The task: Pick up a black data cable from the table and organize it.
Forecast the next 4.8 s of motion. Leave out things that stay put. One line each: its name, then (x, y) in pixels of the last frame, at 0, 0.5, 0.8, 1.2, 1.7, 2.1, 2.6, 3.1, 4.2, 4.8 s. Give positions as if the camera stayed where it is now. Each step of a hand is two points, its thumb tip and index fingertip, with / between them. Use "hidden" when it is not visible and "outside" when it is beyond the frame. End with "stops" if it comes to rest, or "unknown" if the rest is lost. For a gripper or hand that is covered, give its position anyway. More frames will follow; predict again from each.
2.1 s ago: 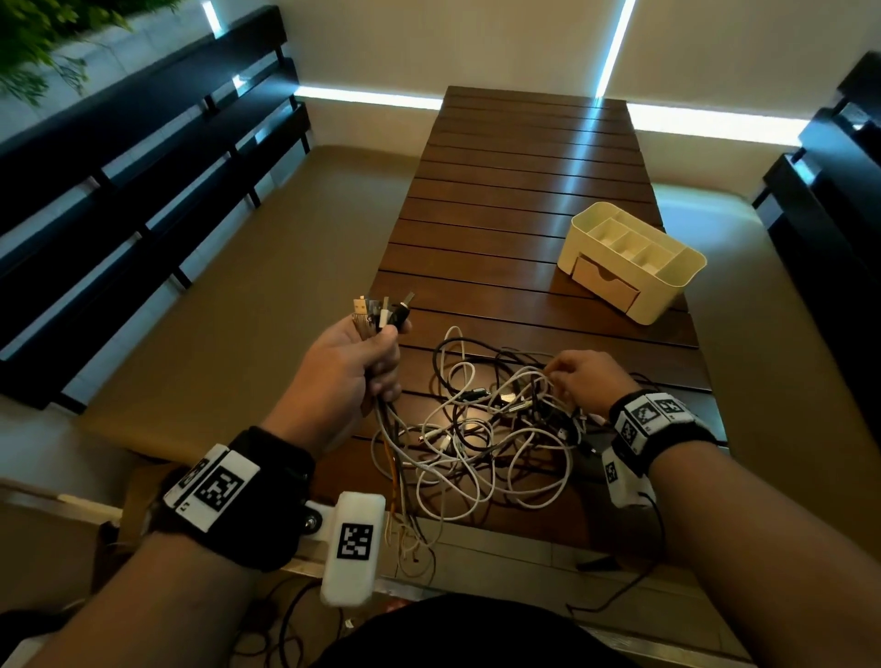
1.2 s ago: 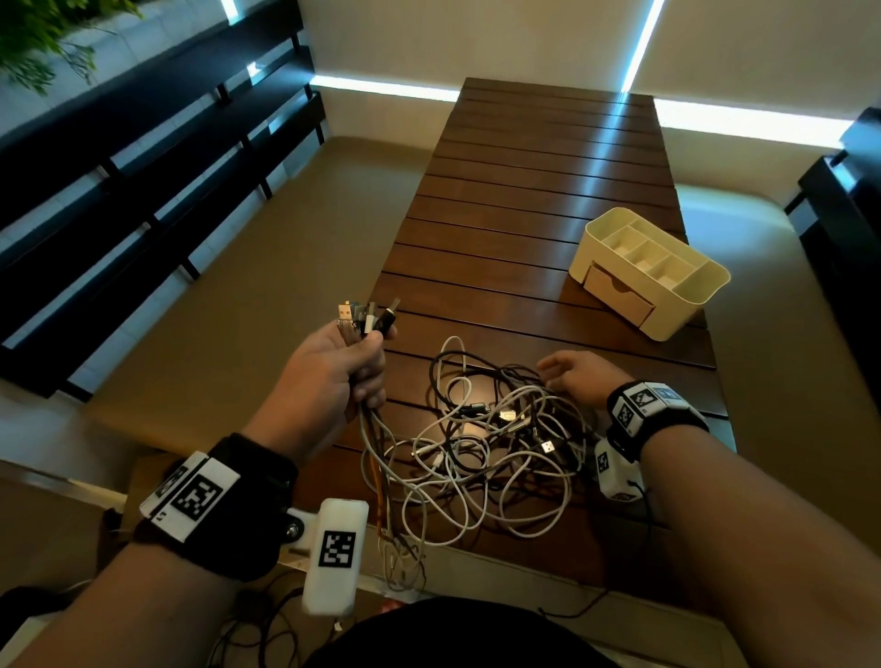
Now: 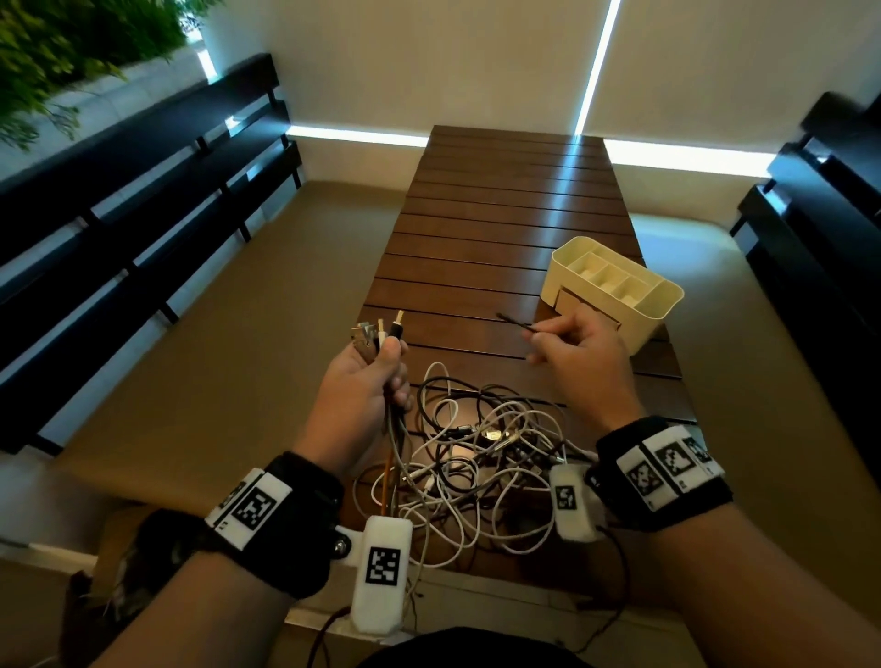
bundle of USB cables: (380, 344) (376, 353) (350, 355) (351, 353) (387, 364) (391, 365) (371, 358) (258, 315) (315, 361) (406, 368)
black data cable: (526, 326) (413, 379) (407, 350) (388, 394) (402, 380) (408, 366) (400, 358) (411, 406) (449, 365) (449, 378)
left hand: (392, 339)/(405, 350) (386, 343)/(405, 342) (356, 342)/(379, 346) (348, 337)/(374, 338) (399, 358)/(419, 358) (409, 371)/(416, 370) (392, 346)/(407, 364) (286, 301)/(305, 319) (354, 363)/(353, 360) (449, 385)/(426, 403)
right hand: (538, 334)/(540, 334) (426, 395)/(412, 372) (444, 370)/(426, 347) (406, 392)/(399, 386) (415, 343)/(408, 334) (429, 348)/(421, 322) (413, 373)/(405, 343) (464, 416)/(470, 432) (527, 360)/(529, 368) (456, 372)/(454, 372)

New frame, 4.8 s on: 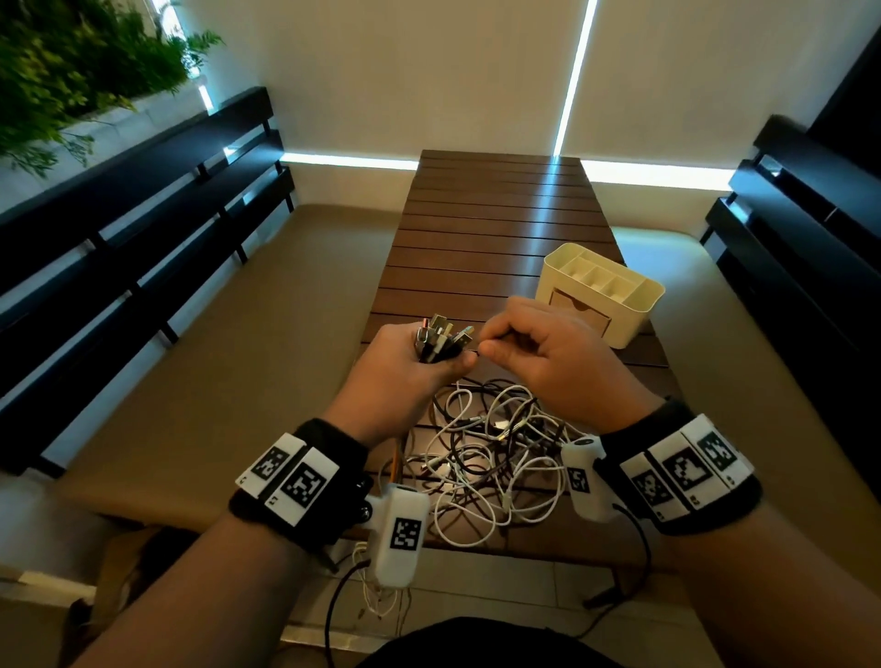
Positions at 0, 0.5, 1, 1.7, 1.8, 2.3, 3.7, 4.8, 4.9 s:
bundle of USB cables: (439, 343) (417, 357) (407, 312) (400, 312) (441, 339) (368, 345) (384, 341) (424, 360) (431, 359)
black data cable: (476, 350) (482, 321) (486, 328) (463, 347) (469, 348) (470, 306) (604, 520) (456, 455) hidden
left hand: (477, 356)/(457, 373) (446, 369)/(436, 382) (446, 314)/(431, 336) (429, 316)/(428, 309) (467, 351)/(458, 352) (398, 345)/(396, 352) (419, 342)/(419, 340) (439, 355)/(455, 364) (447, 360)/(460, 365)
right hand: (483, 345)/(480, 345) (512, 311)/(517, 319) (489, 345)/(493, 363) (482, 353)/(488, 363) (478, 348)/(481, 354) (530, 286)/(521, 316) (561, 459)/(566, 473) (455, 484)/(444, 437) (469, 424)/(461, 383)

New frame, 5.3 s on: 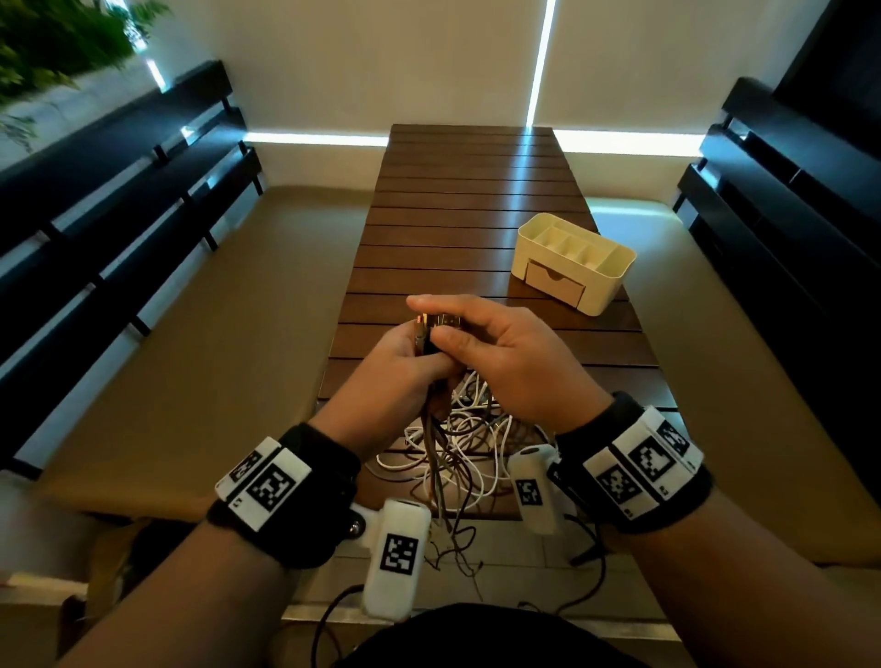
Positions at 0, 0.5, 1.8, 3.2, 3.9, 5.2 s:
bundle of USB cables: (435, 336) (404, 278) (330, 236) (244, 291) (262, 367) (253, 379)
left hand: (464, 357)/(467, 355) (429, 275)/(428, 279) (357, 237)/(365, 261) (268, 292)/(265, 317) (286, 361)/(286, 384) (276, 379)/(277, 404)
right hand: (443, 328)/(419, 297) (431, 368)/(420, 318) (374, 347)/(362, 322) (302, 521)/(323, 557) (344, 489)/(325, 479) (419, 424)/(417, 419)

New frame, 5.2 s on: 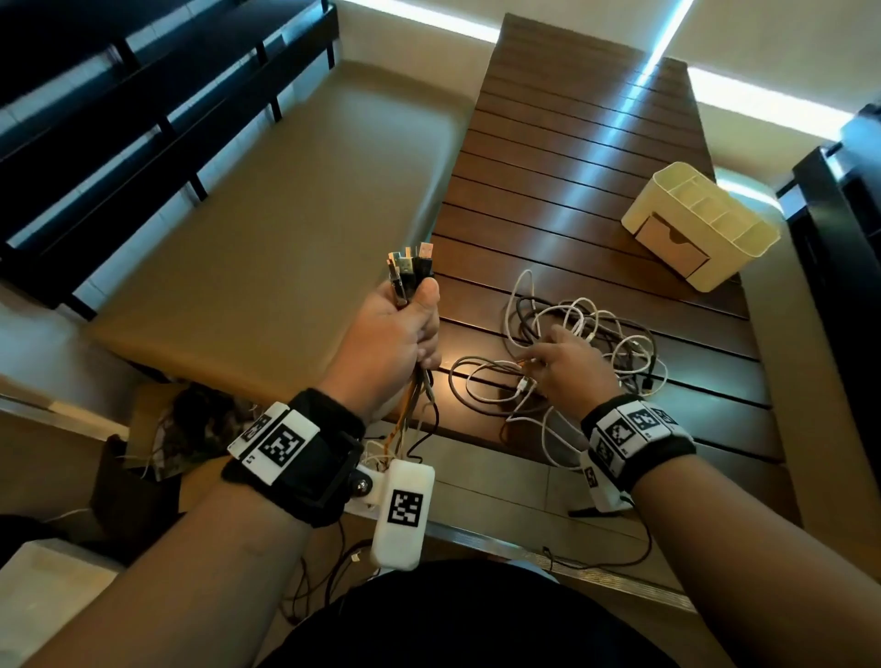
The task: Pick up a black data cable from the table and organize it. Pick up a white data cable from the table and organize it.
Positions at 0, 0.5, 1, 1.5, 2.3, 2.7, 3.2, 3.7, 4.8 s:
bundle of USB cables: (410, 275) (512, 254) (608, 256) (645, 246) (681, 199) (610, 125) (572, 127) (649, 214) (550, 195)
white data cable: (526, 390) (649, 248) (680, 258) (686, 248) (675, 254) (635, 261) (615, 302) (678, 270) (586, 293)
left hand: (433, 281)/(432, 309) (531, 261)/(549, 272) (628, 265)/(650, 268) (668, 251)/(687, 245) (706, 206)/(694, 235) (634, 123)/(633, 161) (621, 131)/(586, 169) (690, 237)/(659, 258) (581, 214)/(576, 190)
right hand: (523, 362)/(518, 356) (715, 196)/(739, 200) (673, 272)/(679, 258) (697, 255)/(696, 253) (655, 276)/(644, 259) (619, 284)/(613, 300) (644, 291)/(649, 297) (685, 230)/(671, 237) (633, 300)/(640, 308)

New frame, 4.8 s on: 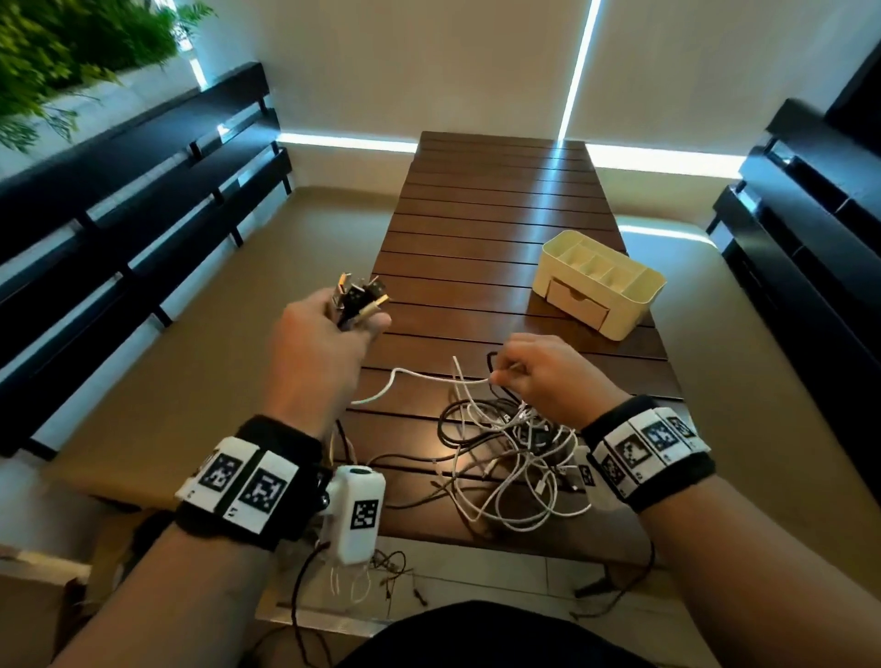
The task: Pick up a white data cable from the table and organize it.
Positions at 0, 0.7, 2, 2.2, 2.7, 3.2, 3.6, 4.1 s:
bundle of USB cables: (358, 304) (395, 256) (409, 337) (431, 321) (371, 288) (442, 319) (376, 287) (351, 328)
white data cable: (429, 377) (462, 284) (476, 311) (464, 339) (467, 296) (445, 382) (471, 287) (403, 435)
left hand: (391, 314)/(381, 296) (430, 261)/(434, 283) (427, 349)/(410, 372) (452, 337)/(433, 362) (395, 291)/(389, 319) (458, 330)/(454, 346) (400, 288)/(395, 312) (380, 329)/(381, 343)
right hand: (489, 373)/(501, 379) (485, 316)/(481, 333) (512, 295)/(506, 303) (472, 332)/(467, 333) (507, 351)/(507, 365) (480, 314)/(477, 323) (505, 337)/(496, 356) (481, 418)/(484, 441)

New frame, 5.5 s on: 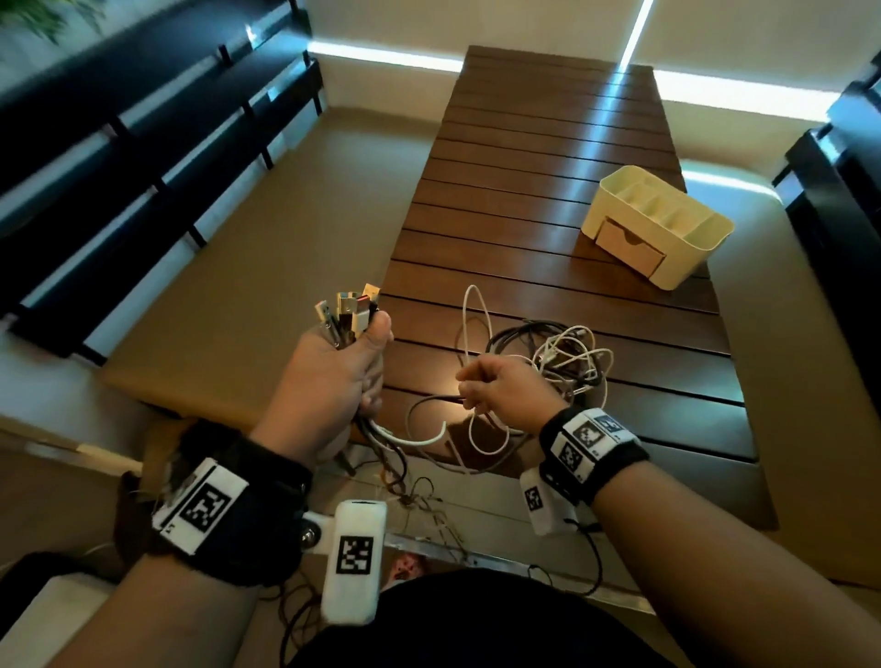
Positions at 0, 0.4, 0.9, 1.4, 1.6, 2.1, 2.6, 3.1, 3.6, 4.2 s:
bundle of USB cables: (348, 320) (313, 310) (358, 296) (381, 301) (377, 296) (399, 278) (421, 277) (428, 282) (416, 285) (438, 272)
white data cable: (424, 441) (373, 423) (398, 405) (431, 415) (435, 410) (454, 388) (478, 385) (488, 388) (477, 390) (487, 383)
tangled pile of cables: (551, 365) (551, 365) (551, 365) (513, 368) (521, 369) (520, 373) (536, 373) (546, 383) (525, 383) (540, 362)
gray braided cable: (424, 402) (417, 403) (423, 346) (463, 421) (507, 472) (514, 485) stops
left hand: (386, 312)/(389, 342) (350, 302)/(353, 332) (390, 290)/(389, 321) (415, 298)/(413, 324) (413, 292)/(411, 320) (431, 272)/(429, 301) (453, 272)/(449, 300) (461, 275)/(456, 303) (449, 278)/(443, 306) (470, 267)/(463, 299)
right hand: (464, 384)/(459, 380) (448, 400)/(445, 391) (472, 318)/(470, 316) (553, 369)/(563, 370) (569, 313)/(572, 318) (561, 365)/(559, 344) (593, 347)/(595, 347) (580, 324)/(591, 331) (539, 348)/(543, 348) (576, 311)/(579, 321)

